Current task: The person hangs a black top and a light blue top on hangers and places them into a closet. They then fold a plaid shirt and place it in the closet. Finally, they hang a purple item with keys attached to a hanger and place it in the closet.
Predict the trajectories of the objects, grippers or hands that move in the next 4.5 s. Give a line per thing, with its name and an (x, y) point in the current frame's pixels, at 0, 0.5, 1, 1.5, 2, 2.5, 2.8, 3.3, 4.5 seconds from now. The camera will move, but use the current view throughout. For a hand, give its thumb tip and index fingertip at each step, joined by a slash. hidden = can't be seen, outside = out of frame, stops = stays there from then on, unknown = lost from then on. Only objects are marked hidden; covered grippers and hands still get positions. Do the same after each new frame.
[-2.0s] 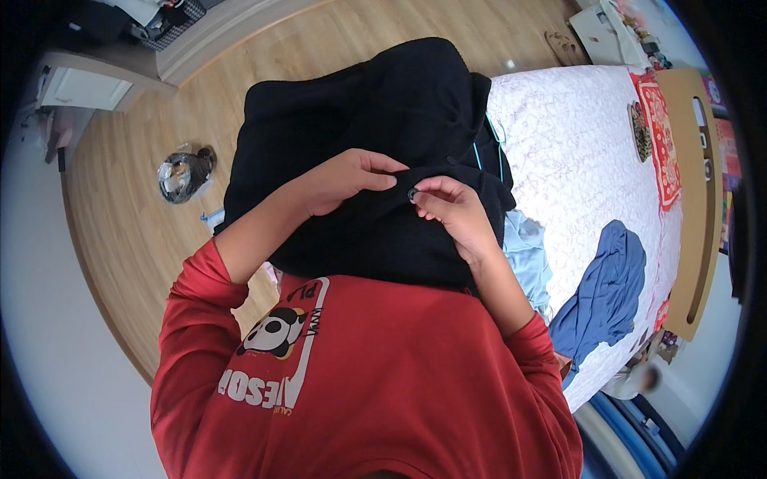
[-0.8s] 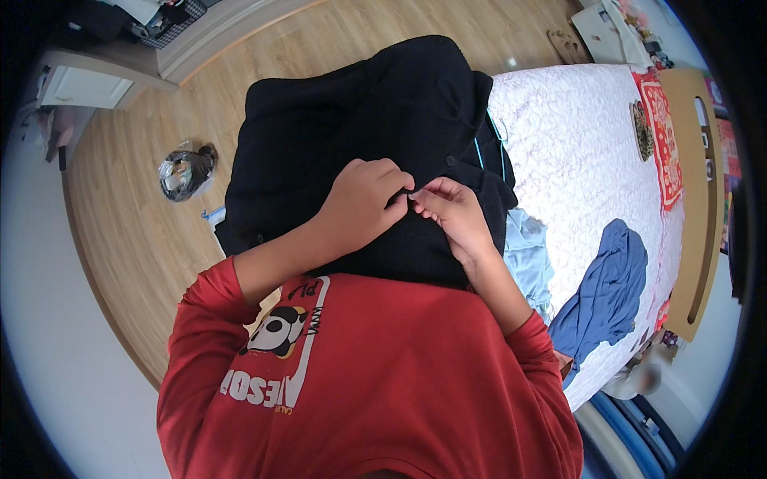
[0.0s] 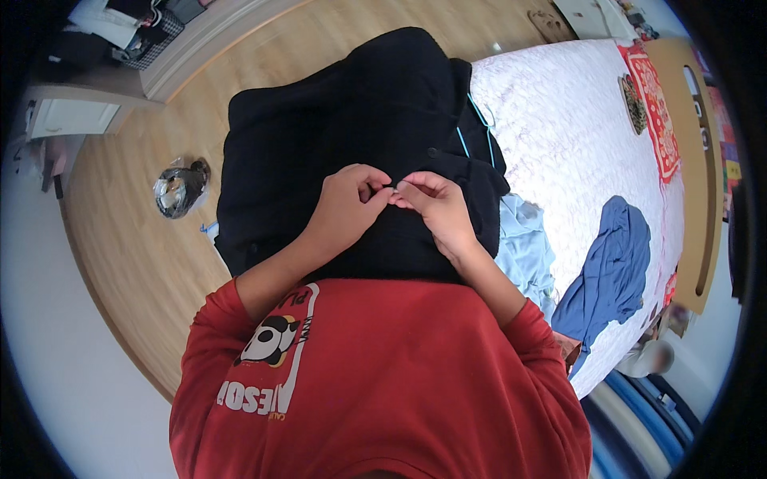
black top on a turquoise hanger: (357, 153) (377, 148) (378, 146) (363, 151) (368, 148) (380, 156) (391, 65) hidden hidden
left hand: (385, 192)/(382, 183) (389, 191)/(387, 186) (388, 193)/(387, 186) (388, 190)/(387, 183) (389, 179)/(388, 182) (341, 206)/(341, 203) (342, 117)/(337, 104) unknown
right hand: (401, 187)/(399, 187) (396, 182)/(404, 184) (394, 182)/(403, 182) (402, 186)/(406, 183) (415, 178)/(416, 177) (519, 120)/(511, 114) (607, 17)/(589, 8) unknown

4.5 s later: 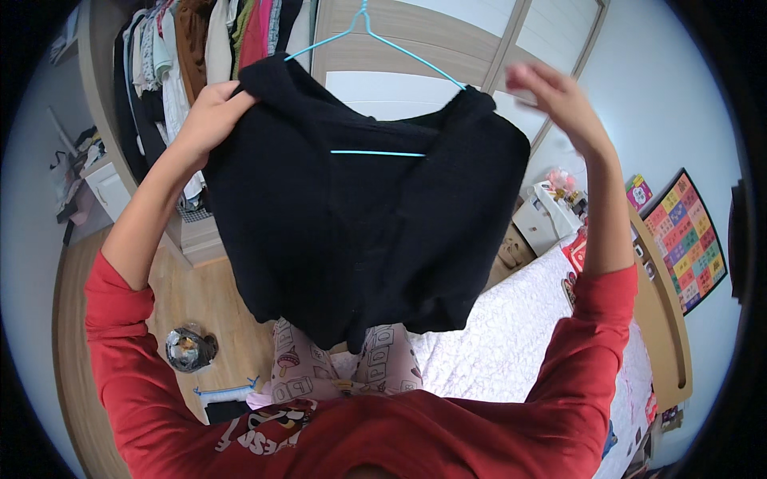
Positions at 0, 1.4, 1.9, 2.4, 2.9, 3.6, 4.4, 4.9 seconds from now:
black top on a turquoise hanger: (366, 210) (314, 305) (329, 294) (318, 279) (331, 287) (285, 121) (203, 4) (178, 11)
left hand: (261, 86)/(266, 100) (211, 174)/(222, 171) (221, 213)/(231, 205) (230, 185)/(229, 186) (226, 263)/(228, 257) (224, 83)/(216, 82) outside (137, 4)/(142, 5)
right hand: (519, 74)/(508, 74) (453, 341)/(407, 329) (465, 289)/(445, 249) (445, 259)/(438, 244) (493, 229)/(483, 226) (389, 94)/(384, 95) (297, 3)/(255, 19) (265, 19)/(248, 26)

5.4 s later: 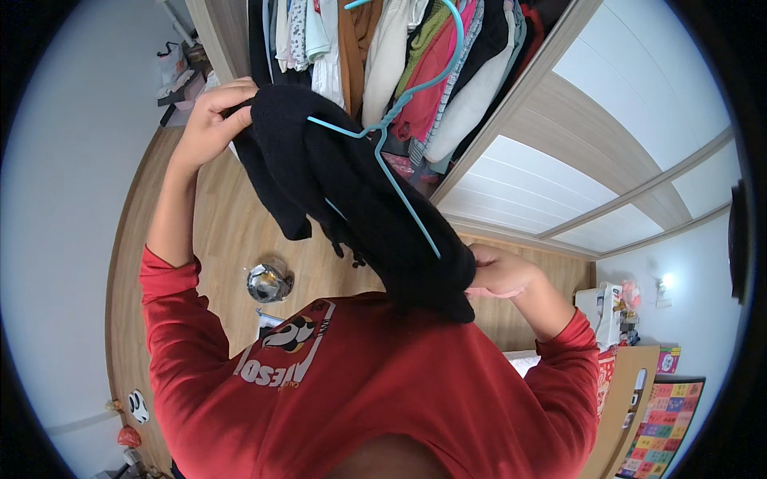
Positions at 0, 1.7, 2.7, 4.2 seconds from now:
black top on a turquoise hanger: (354, 210) (378, 151) (397, 149) (475, 148)
left hand: (260, 115)/(266, 100) (247, 94)/(244, 80) (293, 98)/(269, 67) (370, 73)/(369, 50)
right hand: (453, 286)/(433, 274) (536, 158)/(540, 134) (566, 138)/(556, 122) (671, 129)/(664, 122)

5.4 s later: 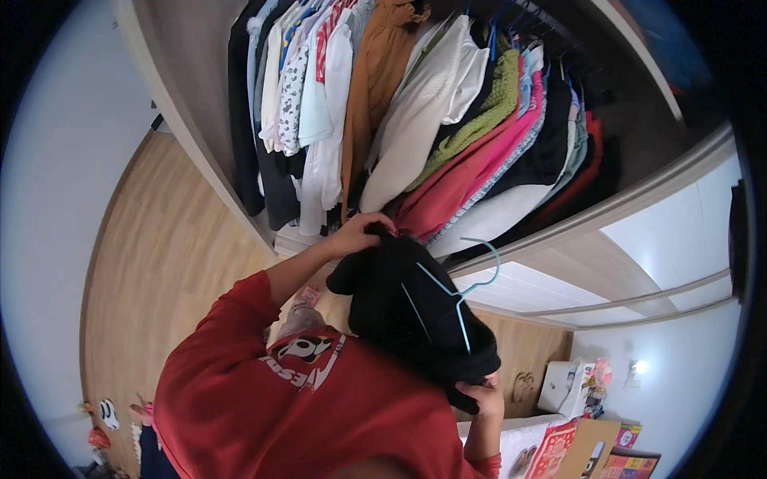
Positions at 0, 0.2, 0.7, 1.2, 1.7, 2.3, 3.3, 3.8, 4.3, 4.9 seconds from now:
black top on a turquoise hanger: (413, 311) (396, 293) (374, 215) (385, 120) (396, 57) (390, 77) (387, 88) (391, 72) (410, 109) (403, 114)
brown ruffled garment: (374, 84) (374, 84) (390, 50) (363, 54) (354, 60) (360, 54) (376, 40) (356, 37) stops
left hand: (378, 244)/(392, 231) (367, 208)/(376, 198) (407, 72)/(410, 61) (378, 42)/(375, 36) (385, 42)/(384, 36) (389, 56)/(391, 50) (421, 86)/(415, 61) (370, 39)/(369, 31) (383, 109)/(392, 96) (389, 124)/(400, 97)
right hand: (456, 391)/(467, 358) (426, 372)/(436, 347) (408, 292)/(430, 257) (415, 139)/(428, 111) (421, 31)/(428, 20) (422, 83)/(433, 82) (450, 41)/(459, 47) (454, 56)/(472, 48) (398, 152)/(410, 149) (379, 245)/(383, 231)

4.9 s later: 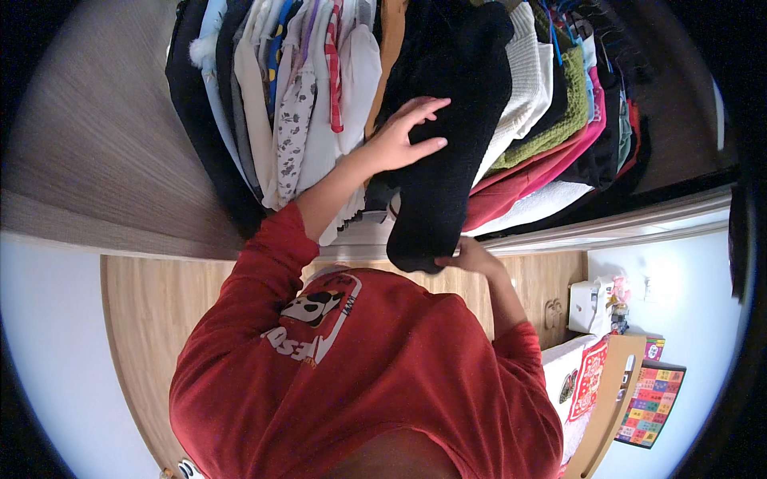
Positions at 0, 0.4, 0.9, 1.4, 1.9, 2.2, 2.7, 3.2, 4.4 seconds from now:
black top on a turquoise hanger: (446, 120) (447, 112) (440, 127) (443, 116) (436, 99) (438, 89) (419, 99) (434, 91) (418, 116)
left hand: (441, 143)/(448, 104) (458, 187)/(476, 166) (401, 208)/(416, 203) (394, 158)/(395, 135) (352, 174)/(347, 145) (364, 190)/(362, 167) (413, 158)/(403, 127) (469, 12)/(473, 21) (428, 122)/(440, 121)
right hand: (438, 265)/(435, 245) (409, 264)/(408, 263) (462, 208)/(436, 221) (385, 225)/(393, 215) (405, 148)/(409, 138) (376, 158)/(367, 141) (480, 142)/(479, 133) (495, 43)/(503, 34) (457, 293)/(456, 283)

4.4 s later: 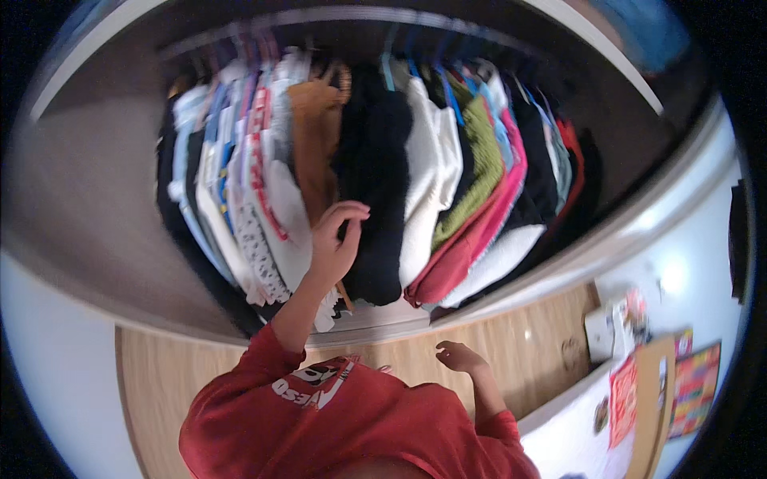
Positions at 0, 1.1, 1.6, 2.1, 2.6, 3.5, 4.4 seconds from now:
left hand: (355, 218)/(362, 215) outside outside (533, 463)/(531, 467) (495, 441)/(493, 442) (483, 449)/(479, 447) (512, 465)/(509, 465)
right hand: (437, 359)/(437, 350) outside/(440, 478) outside outside outside outside unknown

